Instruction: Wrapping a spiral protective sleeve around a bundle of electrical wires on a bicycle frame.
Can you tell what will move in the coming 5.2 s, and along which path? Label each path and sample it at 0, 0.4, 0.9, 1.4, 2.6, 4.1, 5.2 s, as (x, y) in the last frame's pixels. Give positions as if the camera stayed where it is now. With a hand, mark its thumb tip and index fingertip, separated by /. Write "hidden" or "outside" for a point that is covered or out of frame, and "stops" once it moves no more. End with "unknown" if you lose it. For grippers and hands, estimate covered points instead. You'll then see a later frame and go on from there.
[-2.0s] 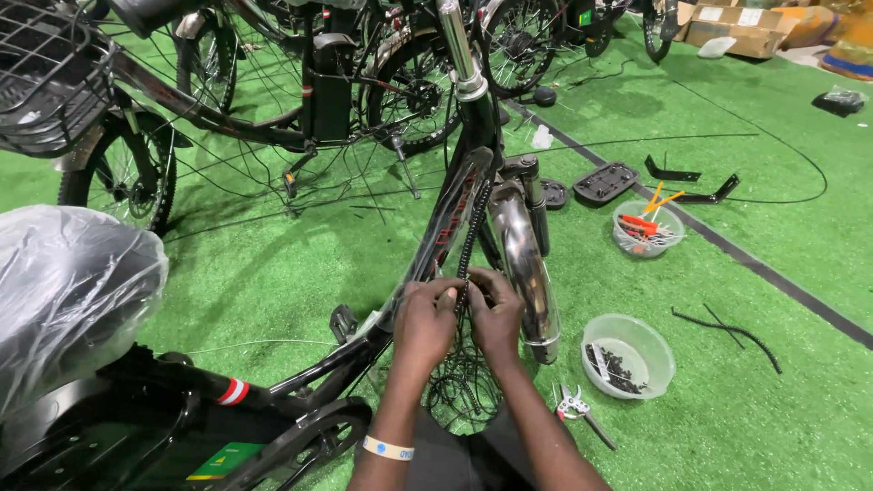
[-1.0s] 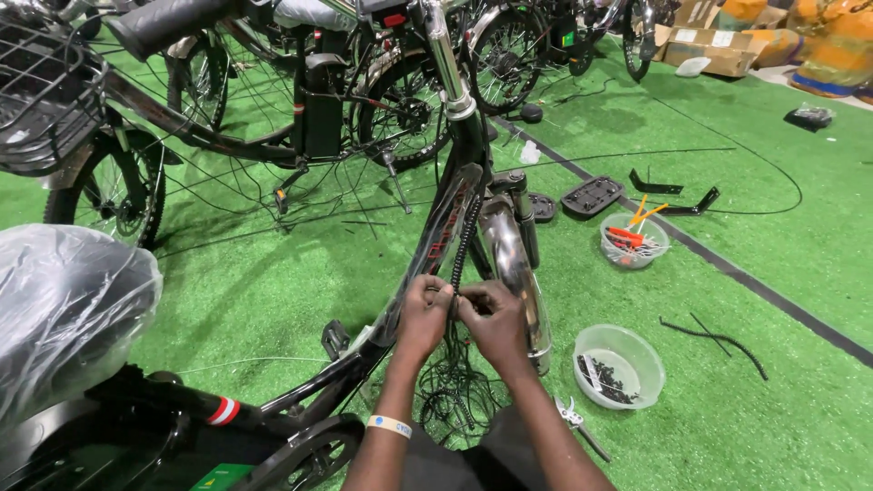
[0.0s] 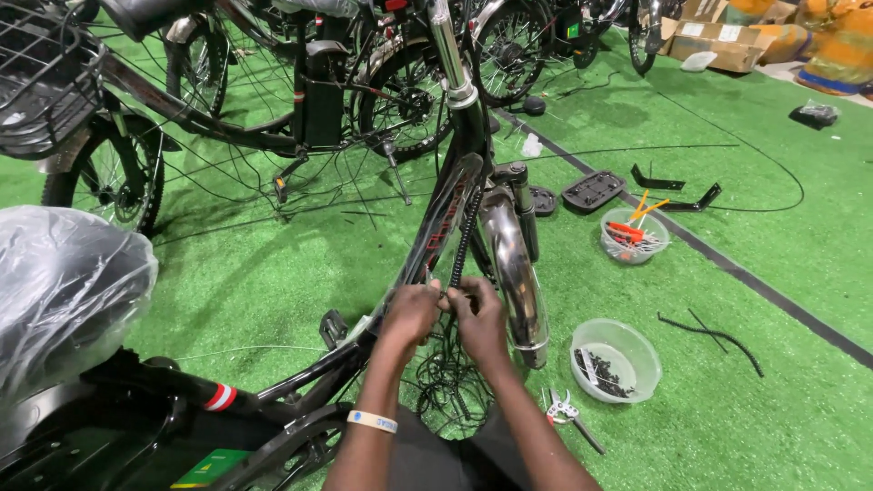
bundle of black electrical wires: (449, 382) (458, 393) (473, 394) (463, 384) stops
left hand: (431, 285)/(443, 308) (445, 299)/(454, 304) (477, 344)/(486, 346) (456, 293)/(462, 297) (433, 302)/(447, 309) (442, 289)/(443, 299) (443, 292)/(448, 288)
right hand: (459, 287)/(465, 280) (460, 299)/(461, 274) (467, 298)/(474, 291) (480, 299)/(474, 287) (461, 291)/(465, 283) (459, 296)/(461, 295) (457, 292)/(454, 294)

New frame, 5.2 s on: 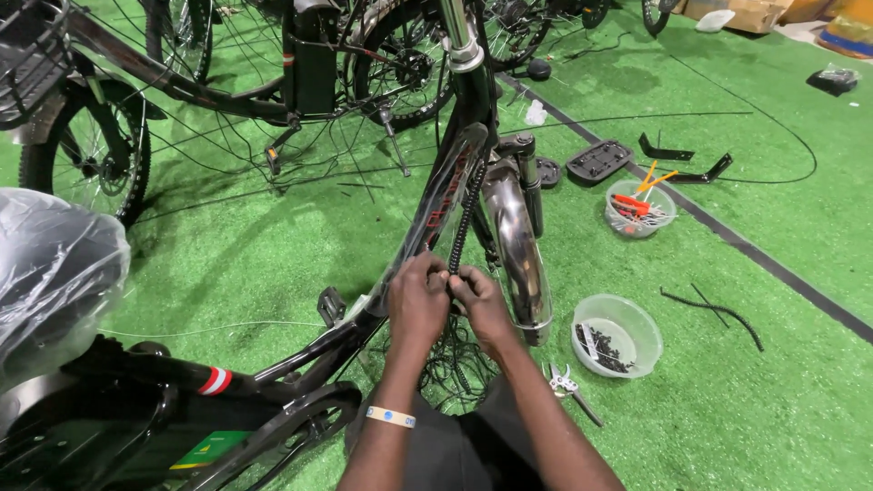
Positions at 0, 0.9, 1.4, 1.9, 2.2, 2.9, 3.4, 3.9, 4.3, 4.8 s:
left hand: (439, 274)/(444, 270) (435, 279)/(440, 275) (440, 279)/(439, 277) (427, 281)/(434, 277) (436, 287)/(428, 284) (423, 291)/(426, 284) (421, 280)/(416, 277) (451, 308)/(447, 289) (435, 282)/(436, 276) (437, 282)/(441, 282)

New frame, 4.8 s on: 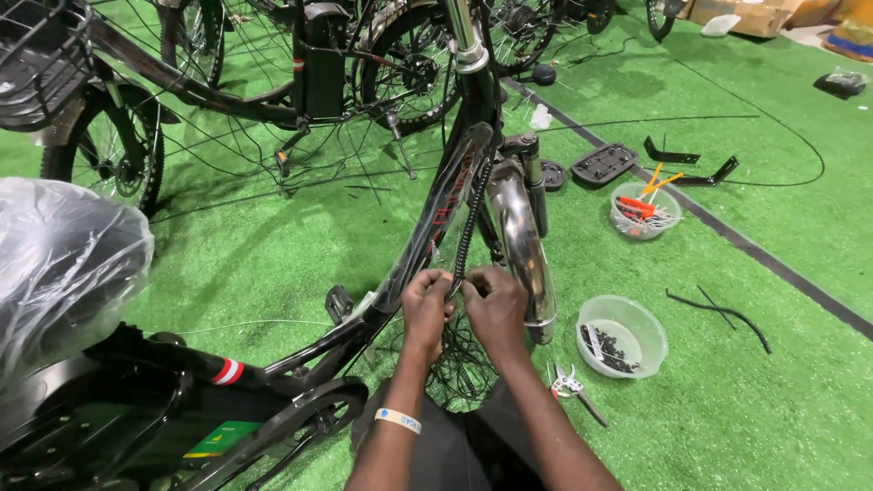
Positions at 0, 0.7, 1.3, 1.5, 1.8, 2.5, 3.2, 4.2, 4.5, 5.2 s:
left hand: (446, 279)/(450, 279) (433, 269)/(449, 294) (443, 276)/(440, 278) (446, 277)/(455, 283) (457, 287)/(454, 276) (446, 285)/(436, 281) (441, 293)/(443, 283) (438, 292)/(445, 286) (446, 286)/(445, 284) (439, 291)/(434, 284)
right hand: (469, 283)/(466, 279) (451, 288)/(467, 272) (466, 283)/(467, 269) (462, 292)/(477, 274) (460, 282)/(464, 276) (465, 290)/(464, 277) (464, 280)/(455, 281) (460, 288)/(457, 278) (463, 292)/(465, 286) (451, 278)/(448, 279)

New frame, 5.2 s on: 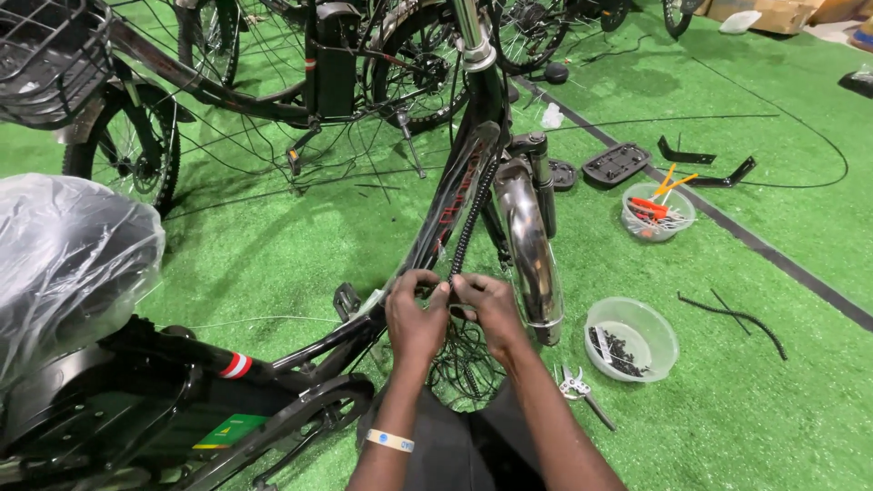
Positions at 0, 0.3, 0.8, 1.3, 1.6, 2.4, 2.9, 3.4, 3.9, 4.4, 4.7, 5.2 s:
left hand: (441, 289)/(436, 283) (431, 270)/(431, 266) (456, 280)/(442, 285) (446, 288)/(442, 281) (443, 288)/(446, 285) (436, 294)/(439, 292) (439, 301)/(444, 294) (444, 300)/(438, 282) (443, 288)/(441, 290) (442, 300)/(441, 300) (442, 299)/(422, 284) (433, 301)/(444, 304)
right hand: (453, 276)/(451, 278) (458, 280)/(450, 287) (467, 288)/(456, 273) (460, 286)/(457, 279) (463, 287)/(465, 284) (460, 284)/(455, 288) (463, 287)/(458, 284) (457, 295)/(457, 289) (459, 298)/(462, 293) (456, 300)/(457, 293) (452, 281)/(450, 295) (451, 292)/(462, 285)

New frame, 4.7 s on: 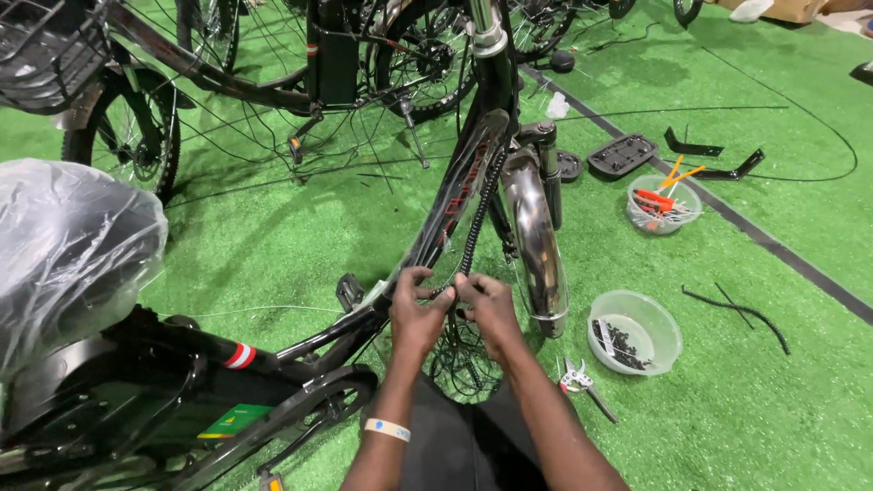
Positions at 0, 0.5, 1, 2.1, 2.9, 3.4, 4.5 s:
left hand: (446, 292)/(426, 276) (437, 293)/(448, 297) (470, 324)/(474, 322) (438, 294)/(425, 289) (448, 294)/(453, 294) (452, 292)/(444, 286) (441, 294)/(446, 295)
right hand: (457, 274)/(454, 287) (455, 285)/(466, 277) (467, 293)/(468, 287) (452, 302)/(456, 289) (455, 293)/(460, 276) (462, 296)/(459, 283) (463, 300)/(465, 297)

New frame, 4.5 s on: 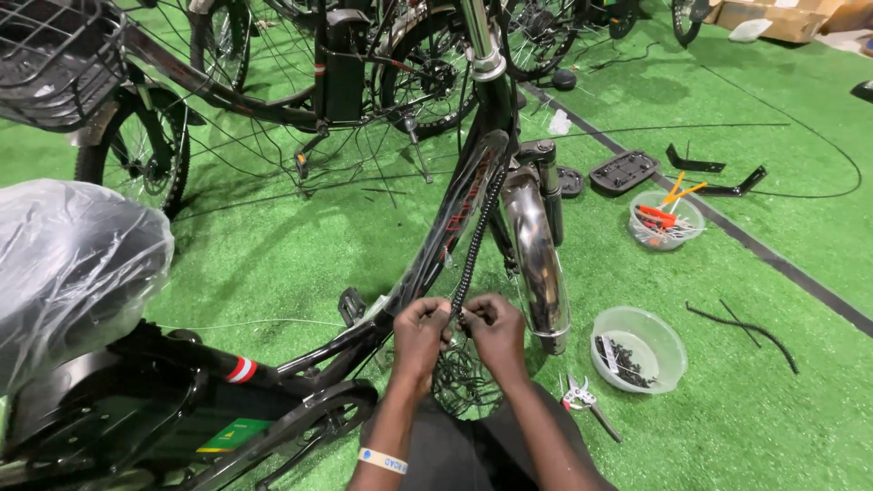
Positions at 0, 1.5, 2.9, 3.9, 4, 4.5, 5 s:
left hand: (444, 306)/(448, 307) (444, 301)/(449, 307) (459, 309)/(463, 311) (458, 305)/(456, 302) (458, 306)/(455, 305) (451, 315)/(441, 296) (468, 297)/(476, 294)
right hand: (465, 312)/(468, 308) (461, 304)/(463, 302) (479, 315)/(482, 305) (465, 303)/(456, 308) (466, 300)/(459, 302) (443, 328)/(447, 305) (453, 333)/(449, 321)

